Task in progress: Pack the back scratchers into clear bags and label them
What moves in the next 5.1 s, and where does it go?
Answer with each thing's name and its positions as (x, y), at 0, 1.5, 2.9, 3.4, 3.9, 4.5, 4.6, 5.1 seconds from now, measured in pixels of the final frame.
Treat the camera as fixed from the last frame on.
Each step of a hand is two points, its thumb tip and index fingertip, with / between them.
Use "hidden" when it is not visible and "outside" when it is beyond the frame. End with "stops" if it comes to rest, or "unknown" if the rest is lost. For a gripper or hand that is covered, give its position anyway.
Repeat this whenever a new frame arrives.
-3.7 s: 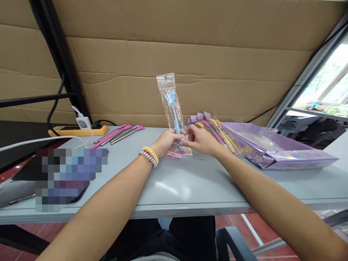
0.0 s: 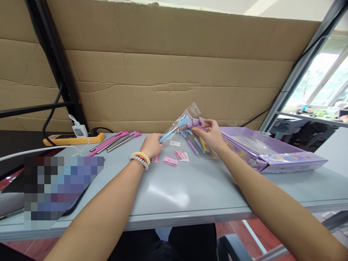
light blue back scratcher in a clear bag: (175, 128) (181, 131) (184, 134) stops
small pink label card: (182, 156) (195, 130) (215, 118) (213, 120) (219, 120) (217, 117) (216, 118) (211, 121)
right hand: (195, 129)/(202, 124) (194, 133)/(198, 135) (215, 118)/(216, 120) (212, 118)/(217, 122) (216, 118)/(223, 121) (214, 119)/(226, 118) (213, 120)/(225, 118) (207, 124)/(217, 118)

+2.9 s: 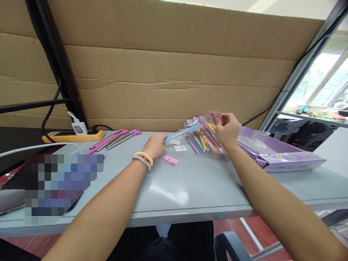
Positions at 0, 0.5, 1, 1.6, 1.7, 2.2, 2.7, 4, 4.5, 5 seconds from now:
small pink label card: (216, 117) (214, 119) (219, 118) (217, 116) (217, 116) (212, 119) (209, 119) (208, 123) (205, 124) (203, 123)
right hand: (216, 117)/(217, 118) (212, 117)/(217, 121) (216, 117)/(223, 120) (214, 118)/(226, 117) (213, 119)/(225, 117) (208, 123)/(218, 117) (213, 120)/(213, 118) (207, 125)/(212, 122) (212, 124)/(207, 123) (202, 125)/(201, 123)

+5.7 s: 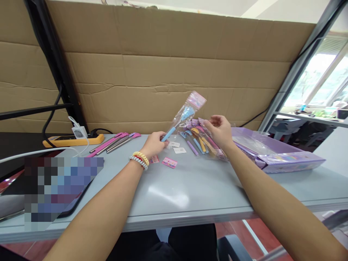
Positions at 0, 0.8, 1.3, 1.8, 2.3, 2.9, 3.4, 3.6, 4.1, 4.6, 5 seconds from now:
light blue back scratcher in a clear bag: (178, 123) (172, 119) (213, 118) (213, 134) stops
small pink label card: (197, 100) (165, 88) (200, 101) (205, 115) (200, 117) stops
metal back scratcher with a blue claw: hidden hidden (184, 137) (184, 137) (184, 137) (185, 137) (186, 137) (181, 128) (163, 127) (153, 124) (148, 125)
clear bag with a pink header label: hidden hidden (188, 143) (188, 143) (188, 143) (187, 140) (187, 139) (184, 131) (166, 132) (156, 129) (152, 128)
purple handle grip: (192, 148) (192, 148) (192, 148) (192, 148) (192, 148) (192, 146) (191, 144) (188, 135) (180, 143) (171, 136) (169, 133)
left hand: (168, 144)/(170, 141) (182, 138)/(179, 135) (179, 142)/(179, 140) (181, 149)/(180, 147) (180, 150)/(180, 149) (176, 154)/(178, 153) (177, 153)/(178, 153) (177, 150)/(178, 149) (173, 132)/(169, 134) (163, 128)/(161, 130) (159, 125)/(155, 128)
right hand: (203, 122)/(208, 120) (181, 140)/(182, 141) (221, 122)/(224, 125) (221, 141)/(223, 142) (226, 143)/(223, 138) (190, 146)/(196, 147) (189, 146)/(193, 149) (191, 139)/(193, 145) (179, 139)/(183, 149) (181, 149)/(179, 139) (181, 141)/(182, 142)

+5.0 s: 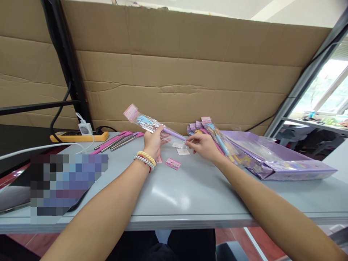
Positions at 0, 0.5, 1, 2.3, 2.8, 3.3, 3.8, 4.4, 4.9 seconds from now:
metal back scratcher with a blue claw: (153, 125) (157, 130) (171, 127) (170, 134) (173, 132) (177, 130) (181, 127) (202, 125) (234, 127)
clear bag with a pink header label: (158, 128) (161, 132) (172, 130) (167, 138) (153, 138) (153, 138) (159, 139) stops
purple handle grip: (175, 134) (178, 133) (191, 130) (188, 133) (183, 145) (186, 145) (196, 149) (184, 137) (177, 148)
left hand: (164, 126)/(160, 128) (167, 128)/(165, 130) (153, 124)/(155, 127) (166, 131)/(162, 122) (180, 146)/(178, 146) (181, 143)/(178, 149) (173, 129)/(172, 122) (183, 145)/(180, 137) (180, 155)/(173, 156)
right hand: (185, 142)/(186, 144) (188, 136)/(188, 135) (202, 131)/(201, 133) (201, 134)/(197, 134) (189, 148)/(185, 150) (185, 147)/(193, 154) (184, 139)/(185, 141) (183, 120)/(195, 125) (222, 115)/(239, 122)

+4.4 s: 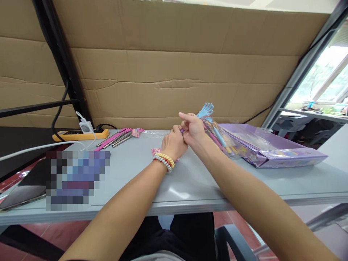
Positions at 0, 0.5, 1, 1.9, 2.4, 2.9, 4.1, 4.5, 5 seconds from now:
metal back scratcher with a blue claw: (198, 118) (228, 119) (207, 127) (199, 130) (198, 129) (197, 130) (214, 128) (212, 128) (204, 124)
purple handle grip: (182, 131) (176, 142) (155, 142) (124, 142) stops
left hand: (182, 139)/(179, 131) (179, 148)/(173, 150) (147, 143)/(145, 141) (117, 138)/(112, 138) (82, 158)/(83, 157) (102, 144)/(100, 144) (184, 142)/(182, 147) (184, 143)/(182, 147) (186, 138)/(184, 143)
right hand: (180, 114)/(192, 119) (218, 108)/(234, 114) (205, 117)/(208, 119) (196, 120)/(197, 126) (196, 119)/(196, 126) (195, 118)/(196, 126) (223, 111)/(219, 127) (219, 111)/(217, 128) (204, 113)/(204, 127)

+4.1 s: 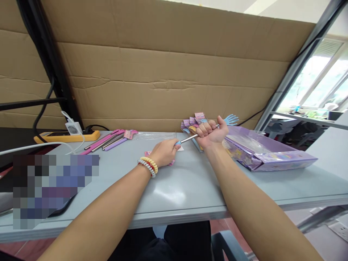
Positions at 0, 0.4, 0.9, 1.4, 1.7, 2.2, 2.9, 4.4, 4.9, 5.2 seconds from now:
metal back scratcher with a blue claw: (209, 130) (208, 130) (199, 125) (208, 128) (208, 129) (202, 127) (199, 132) (182, 138) (190, 129) (192, 127)
light blue handle grip: (177, 144) (178, 144) (179, 140) (178, 139) (183, 139) (180, 139) (184, 140) hidden (196, 155) (188, 151)
left hand: (179, 144)/(176, 150) (179, 145)/(177, 150) (181, 140)/(179, 145) (185, 140)/(171, 151) (191, 138)/(176, 152) (185, 140)/(176, 149) (183, 144)/(178, 149) (159, 145)/(155, 145) (166, 132)/(163, 142) (173, 129)/(174, 141)
right hand: (219, 112)/(215, 130) (215, 113)/(212, 130) (200, 114)/(200, 129) (215, 112)/(214, 127) (205, 112)/(211, 128) (206, 113)/(205, 124) (211, 113)/(200, 132) (174, 140)/(181, 140) (185, 134)/(185, 129) (180, 129)/(186, 125)

